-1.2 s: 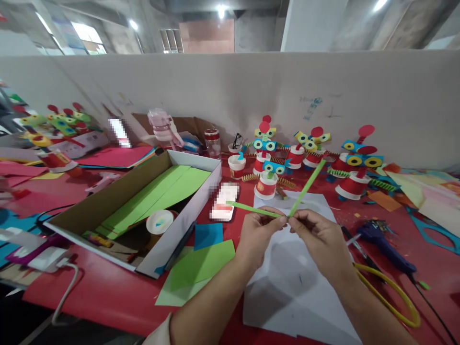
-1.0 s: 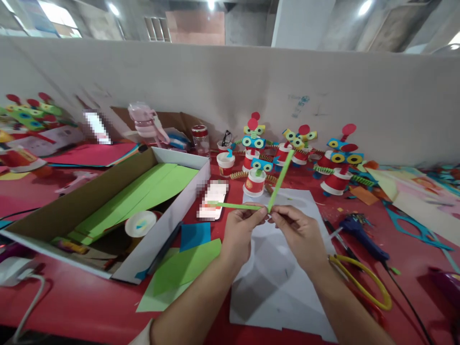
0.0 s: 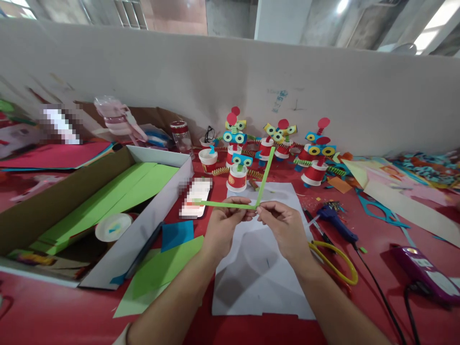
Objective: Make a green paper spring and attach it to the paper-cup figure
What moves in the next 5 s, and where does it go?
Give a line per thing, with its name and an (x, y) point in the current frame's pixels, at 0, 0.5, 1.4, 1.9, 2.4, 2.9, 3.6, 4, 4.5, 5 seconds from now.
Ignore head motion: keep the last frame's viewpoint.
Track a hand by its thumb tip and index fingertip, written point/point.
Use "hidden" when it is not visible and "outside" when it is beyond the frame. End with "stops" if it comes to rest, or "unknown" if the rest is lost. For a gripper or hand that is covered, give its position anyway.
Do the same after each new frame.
left hand: (252, 208)/(249, 203) (255, 213)/(247, 209) (250, 205)/(251, 205) (253, 208)/(249, 210) (254, 211)/(252, 213) (253, 212)/(252, 213) (255, 211)/(253, 211) (254, 210)/(248, 207) (254, 210)/(249, 207) (255, 210)/(248, 204)

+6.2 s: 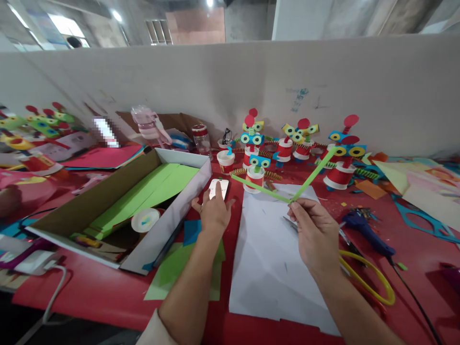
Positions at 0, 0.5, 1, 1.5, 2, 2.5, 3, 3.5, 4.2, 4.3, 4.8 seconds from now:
folded green paper strips: (291, 201) (279, 207) (282, 205) (279, 205) (271, 208) (272, 210) (274, 211) (268, 212) (271, 211) stops
left hand: (230, 198)/(218, 183) (274, 221)/(281, 224) (255, 211)/(265, 207) (280, 218)/(281, 214) (269, 208)/(267, 208) (273, 211)/(271, 216) (272, 215)/(270, 217) (270, 211)/(266, 214) (272, 212)/(270, 211) (273, 211)/(272, 210) (278, 216)/(276, 211)
right hand: (292, 203)/(291, 203) (281, 207)/(281, 206) (285, 208)/(286, 206) (281, 206)/(282, 207) (275, 214)/(273, 206) (274, 213)/(272, 212) (274, 212)/(275, 214) (267, 216)/(265, 210) (272, 214)/(269, 214) (274, 213)/(271, 212) (277, 215)/(274, 216)

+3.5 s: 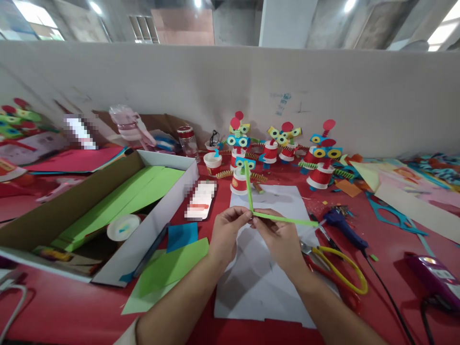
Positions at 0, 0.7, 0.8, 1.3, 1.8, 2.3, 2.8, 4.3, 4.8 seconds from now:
left hand: (254, 213)/(251, 215) (255, 213)/(254, 212) (256, 213)/(256, 212) (261, 217)/(260, 212) (257, 213)/(255, 211) (256, 212)/(256, 214) (256, 213)/(252, 214) stops
right hand: (251, 218)/(249, 212) (256, 216)/(253, 215) (258, 215)/(256, 214) (261, 216)/(258, 217) (257, 217)/(257, 217) (261, 215)/(257, 215) (258, 216)/(256, 219) (256, 215)/(256, 214) (257, 216)/(257, 214)

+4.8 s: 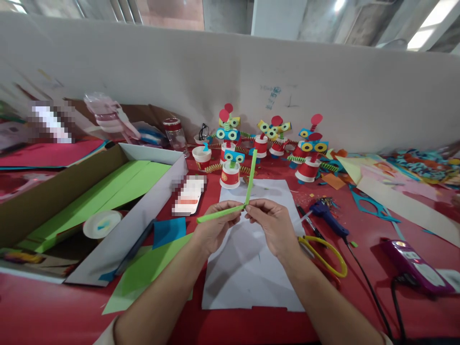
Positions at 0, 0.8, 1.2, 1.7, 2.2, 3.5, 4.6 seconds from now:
right hand: (246, 207)/(245, 206) (244, 208)/(241, 205) (246, 208)/(252, 197) (245, 206)/(251, 196) (270, 190)/(275, 186) (244, 208)/(243, 204) (241, 208)/(242, 207)

